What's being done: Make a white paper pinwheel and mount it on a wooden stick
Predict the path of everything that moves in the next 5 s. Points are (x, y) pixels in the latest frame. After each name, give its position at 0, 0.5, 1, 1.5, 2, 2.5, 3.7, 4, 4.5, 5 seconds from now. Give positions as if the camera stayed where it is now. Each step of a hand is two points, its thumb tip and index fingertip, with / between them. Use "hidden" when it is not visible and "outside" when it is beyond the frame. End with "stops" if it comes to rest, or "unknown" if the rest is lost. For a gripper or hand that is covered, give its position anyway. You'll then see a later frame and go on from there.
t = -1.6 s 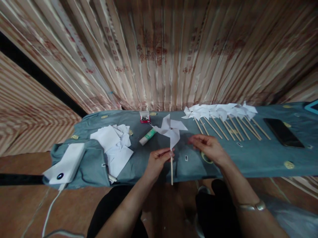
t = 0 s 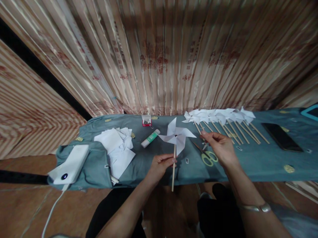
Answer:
white paper pinwheel on a wooden stick: (176, 138) (182, 141) (179, 139) (177, 138) (176, 137) (178, 139) (172, 135) (164, 130) (186, 110) (187, 118)
left hand: (178, 159)/(177, 157) (183, 162)/(181, 161) (182, 160)/(180, 157) (179, 158)/(178, 155) (179, 158)/(177, 155) (181, 160)/(179, 158) (178, 155)/(176, 152) (173, 148)/(172, 145) (172, 148)/(169, 144) (174, 150)/(172, 146)
right hand: (200, 132)/(200, 140) (195, 138)/(196, 139) (191, 141)/(192, 143) (186, 145)/(188, 147) (179, 150)/(180, 150) (195, 136)/(196, 138) (177, 150)/(178, 150) (171, 162)/(173, 165) (194, 135)/(196, 140) (196, 135)/(199, 135)

